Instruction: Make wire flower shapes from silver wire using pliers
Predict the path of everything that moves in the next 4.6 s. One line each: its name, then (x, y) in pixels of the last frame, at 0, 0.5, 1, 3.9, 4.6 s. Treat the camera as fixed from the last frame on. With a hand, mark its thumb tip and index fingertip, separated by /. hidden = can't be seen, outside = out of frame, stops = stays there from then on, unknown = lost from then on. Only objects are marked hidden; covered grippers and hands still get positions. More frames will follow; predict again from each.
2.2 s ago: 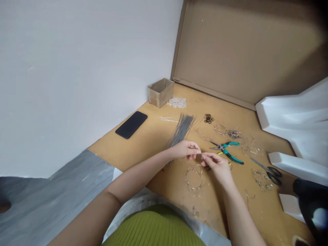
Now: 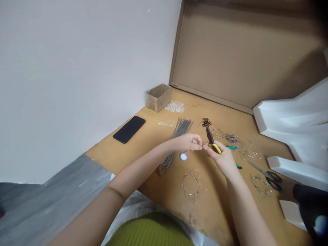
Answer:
yellow-handled pliers: (213, 142) (223, 150) (222, 146) (234, 154) (220, 143)
left hand: (204, 148)/(201, 147) (198, 138)/(198, 143) (199, 140)/(195, 142) (200, 149)/(198, 152) (201, 147)/(198, 152)
right hand: (203, 146)/(205, 148) (220, 151)/(221, 147) (226, 143)/(227, 140) (229, 155)/(231, 157) (208, 146)/(208, 150)

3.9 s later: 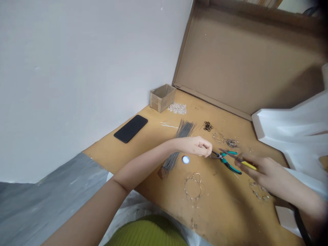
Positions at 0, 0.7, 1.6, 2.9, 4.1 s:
yellow-handled pliers: (242, 161) (230, 151) (230, 146) (231, 156) (232, 163)
small bent silver wire piece: (213, 151) (213, 150) (214, 143) (212, 149) (216, 151)
left hand: (207, 155)/(205, 157) (209, 153)/(205, 157) (214, 141)/(208, 145) (215, 146)/(206, 148) (216, 149)/(210, 153)
right hand: (235, 162)/(237, 164) (216, 152)/(215, 156) (221, 147)/(219, 151) (236, 154)/(238, 152) (232, 163)/(234, 160)

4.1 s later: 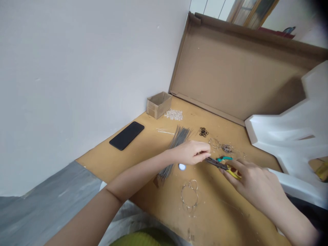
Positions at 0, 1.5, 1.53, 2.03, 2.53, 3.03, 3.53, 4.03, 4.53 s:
yellow-handled pliers: (226, 169) (227, 171) (227, 171) (228, 173) (242, 177) (234, 163) (227, 161) (209, 159) (211, 160)
small bent silver wire piece: (209, 157) (209, 157) (209, 157) (209, 155) (209, 154) (214, 160) (215, 158) (207, 138) (207, 139)
left hand: (209, 155)/(204, 159) (209, 153)/(202, 158) (209, 153)/(202, 158) (208, 152)/(203, 157) (208, 152)/(204, 156) (208, 157)/(204, 157) (215, 157)/(212, 158) (202, 142)/(205, 140) (202, 142)/(205, 141)
right hand: (226, 169)/(228, 166) (230, 170)/(237, 174) (230, 170)/(237, 174) (229, 174)/(233, 171) (235, 177)/(236, 181) (223, 165)/(219, 167) (215, 161)/(213, 163) (214, 156)/(201, 164) (213, 157)/(203, 166)

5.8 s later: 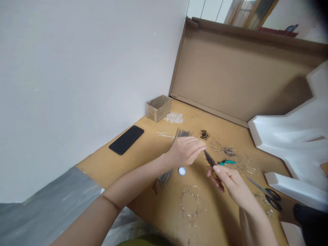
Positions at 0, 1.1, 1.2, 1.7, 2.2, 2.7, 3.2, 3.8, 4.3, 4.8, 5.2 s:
right hand: (211, 167)/(207, 179) (213, 165)/(204, 172) (213, 165)/(204, 172) (213, 167)/(204, 173) (213, 166)/(205, 174) (214, 167)/(204, 173) (214, 166)/(205, 174) (214, 167)/(206, 176) (215, 168)/(210, 180) (217, 168)/(206, 175) (214, 167)/(204, 177)

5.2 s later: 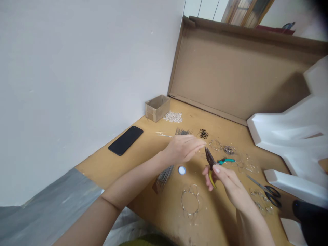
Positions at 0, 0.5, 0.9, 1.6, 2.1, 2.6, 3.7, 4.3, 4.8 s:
yellow-handled pliers: (212, 167) (212, 165) (214, 166) (218, 166) (209, 179) hidden hidden (207, 181) (207, 181)
small bent silver wire piece: (206, 146) (206, 146) (205, 148) (204, 149) (202, 165) (207, 182) (204, 188) (206, 186) (210, 188)
silver wire flower ring: (190, 202) (190, 202) (190, 202) (190, 202) (190, 202) (190, 202) (190, 202) (189, 202) (194, 194)
left hand: (202, 146)/(204, 146) (200, 148)/(205, 147) (202, 149)/(202, 149) (201, 147)/(202, 152) (204, 163)/(205, 166) (213, 183)/(206, 194) (208, 186)/(204, 181) (187, 190)/(184, 191) (195, 183)/(189, 186)
right hand: (213, 166)/(204, 176) (213, 165)/(207, 177) (212, 168)/(210, 179) (217, 170)/(214, 178) (208, 180)/(206, 174) (209, 186)/(205, 179) (202, 190)/(203, 190) (207, 185)/(205, 184) (212, 183)/(210, 182)

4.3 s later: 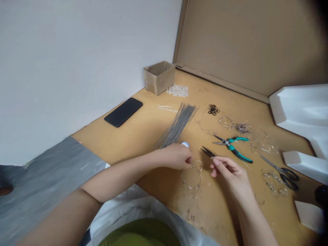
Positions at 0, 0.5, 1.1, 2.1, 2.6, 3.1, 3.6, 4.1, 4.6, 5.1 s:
small bent silver wire piece: (213, 163) (218, 164) (221, 170) (218, 168) stops
silver wire flower ring: (192, 177) (198, 170) (202, 163) (199, 162) (199, 162) (199, 162) (199, 162) stops
left hand: (190, 165)/(186, 166) (199, 158)/(192, 161) (204, 149)/(198, 155) (203, 147)/(199, 152) (203, 148)/(199, 152) (204, 147)/(199, 152) (203, 147)/(199, 152) (204, 148)/(199, 153) stops
right hand: (214, 161)/(212, 160) (221, 160)/(218, 158) (231, 165)/(230, 162) (226, 167)/(226, 163) stops

